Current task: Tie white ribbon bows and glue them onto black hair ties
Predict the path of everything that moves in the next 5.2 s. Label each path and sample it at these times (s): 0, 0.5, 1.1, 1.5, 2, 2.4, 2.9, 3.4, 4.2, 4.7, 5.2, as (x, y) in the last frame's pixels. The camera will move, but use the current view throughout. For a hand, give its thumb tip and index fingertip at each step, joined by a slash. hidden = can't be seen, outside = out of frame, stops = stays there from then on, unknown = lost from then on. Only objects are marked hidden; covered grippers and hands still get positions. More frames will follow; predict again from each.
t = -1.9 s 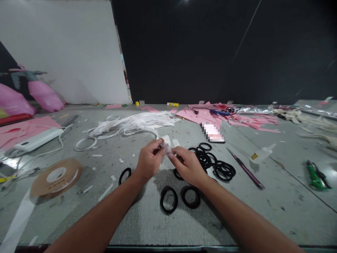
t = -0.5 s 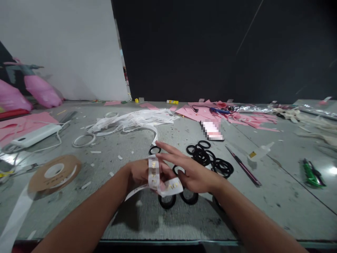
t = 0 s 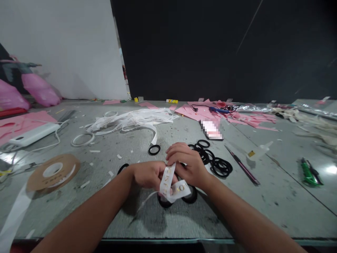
white ribbon with gold lettering: (170, 185) (170, 157) (168, 152) (169, 150) (168, 149) (165, 146) (167, 148) (167, 148) (170, 148) (169, 147) (168, 144)
left hand: (171, 203)/(174, 196) (175, 165)/(170, 167) (174, 156)/(171, 160) (174, 152)/(170, 154) (174, 154)/(169, 158) (168, 146)/(167, 149) (171, 150)/(170, 150) (167, 151)/(168, 150) (170, 151)/(170, 148) (168, 147)/(167, 152) (164, 141)/(161, 146)
right hand: (172, 161)/(167, 168) (173, 149)/(168, 147) (174, 150)/(166, 151) (174, 145)/(169, 152) (175, 146)/(168, 154) (171, 148)/(168, 150) (169, 149)/(169, 150) (169, 152)/(168, 147) (174, 145)/(171, 139) (172, 146)/(172, 141) (175, 142)/(174, 137)

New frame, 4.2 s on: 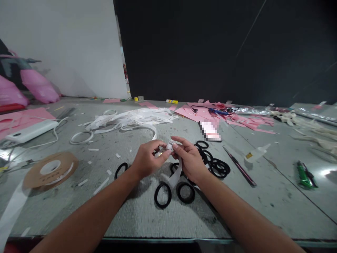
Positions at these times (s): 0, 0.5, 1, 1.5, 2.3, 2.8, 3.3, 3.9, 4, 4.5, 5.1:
white ribbon with gold lettering: (170, 148) (169, 147) (167, 144) (167, 145) (165, 146) (166, 149) (166, 143) (168, 145) (168, 145) (172, 142) (175, 141)
left hand: (169, 151)/(169, 148) (167, 147)/(166, 152) (164, 141)/(160, 145) (163, 141)/(159, 146) (160, 135)/(159, 142) (158, 135)/(164, 140) (165, 141)/(163, 140) (167, 145)/(166, 139) (169, 146)/(167, 141) (170, 146)/(171, 153) (170, 151)/(174, 153)
right hand: (173, 145)/(171, 139) (171, 146)/(171, 141) (174, 142)/(174, 137) (174, 143)/(172, 149) (174, 145)/(170, 150) (177, 141)/(175, 146) (177, 143)/(180, 140) (177, 145)/(170, 144) (174, 146)/(169, 149) (178, 140)/(175, 140) (177, 140)/(176, 141)

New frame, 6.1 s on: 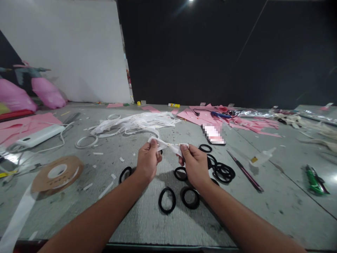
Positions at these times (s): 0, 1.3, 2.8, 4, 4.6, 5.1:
white ribbon with gold lettering: (168, 145) (168, 155) (168, 149) (168, 150) (166, 149) (171, 152)
left hand: (157, 136)/(156, 150) (180, 162)/(179, 160) (160, 139)/(160, 154) (174, 150)/(169, 159) (169, 144)/(170, 152) (177, 156)/(170, 163)
right hand: (182, 144)/(180, 156) (170, 154)/(166, 149) (176, 148)/(169, 156) (171, 153)/(168, 147) (168, 154)/(170, 157) (174, 150)/(168, 149)

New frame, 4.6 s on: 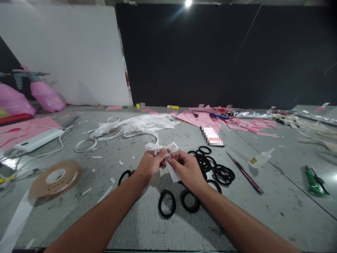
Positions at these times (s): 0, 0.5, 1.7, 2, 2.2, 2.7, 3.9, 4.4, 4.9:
white ribbon with gold lettering: (165, 152) (170, 155) (170, 156) (168, 153) (169, 153) (178, 157) (170, 155) stops
left hand: (168, 147)/(169, 155) (176, 159)/(169, 165) (177, 157)/(175, 149) (176, 157)/(172, 162) (175, 155)/(172, 164) (178, 160)/(175, 171) (167, 147)/(170, 152) (162, 144)/(166, 152) (164, 144)/(171, 152)
right hand: (167, 157)/(169, 160) (173, 152)/(167, 151) (171, 154)/(167, 153) (173, 152)/(164, 153) (175, 150)/(168, 152) (175, 151)/(175, 157) (174, 151)/(174, 160) (181, 146)/(179, 151) (167, 156)/(168, 161)

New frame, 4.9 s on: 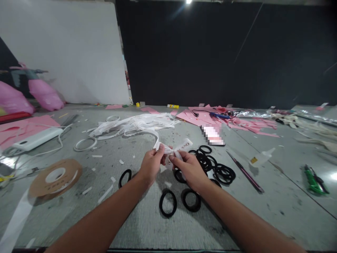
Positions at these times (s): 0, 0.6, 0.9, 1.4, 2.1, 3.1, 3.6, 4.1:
left hand: (166, 143)/(172, 151) (174, 153)/(174, 154) (173, 152)/(173, 156) (174, 152)/(175, 159) (171, 146)/(168, 162) (181, 162)/(182, 162) (175, 155)/(174, 156) (175, 158)/(179, 160)
right hand: (169, 156)/(170, 160) (167, 158)/(174, 167) (167, 161)/(172, 168) (173, 152)/(165, 153) (176, 152)/(167, 153) (176, 151)/(174, 152) (175, 153)/(176, 150) (172, 156)/(170, 153)

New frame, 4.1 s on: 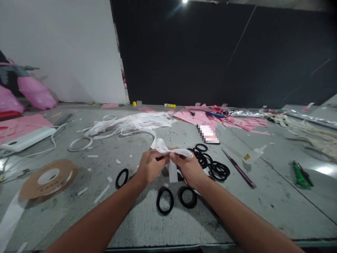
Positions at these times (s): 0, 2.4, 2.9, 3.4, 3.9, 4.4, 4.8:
white ribbon with gold lettering: (171, 153) (156, 165) (152, 158) stops
small translucent glue bottle: (253, 155) (253, 155) (253, 155) (253, 155) (214, 133) (182, 153) (177, 162)
black hair tie: (165, 200) (165, 200) (165, 200) (164, 199) (161, 184) (166, 188) (167, 188)
left hand: (172, 157)/(176, 158) (196, 189)/(194, 180) (163, 182)/(165, 184) (166, 213)/(170, 201) (166, 207)/(166, 189) (164, 209)/(168, 196) (167, 211)/(170, 195)
right hand: (169, 155)/(167, 151) (163, 172)/(163, 177) (179, 150)/(181, 157) (248, 151)/(275, 148) (212, 137)/(209, 132) (180, 157)/(183, 152) (179, 156)/(180, 162)

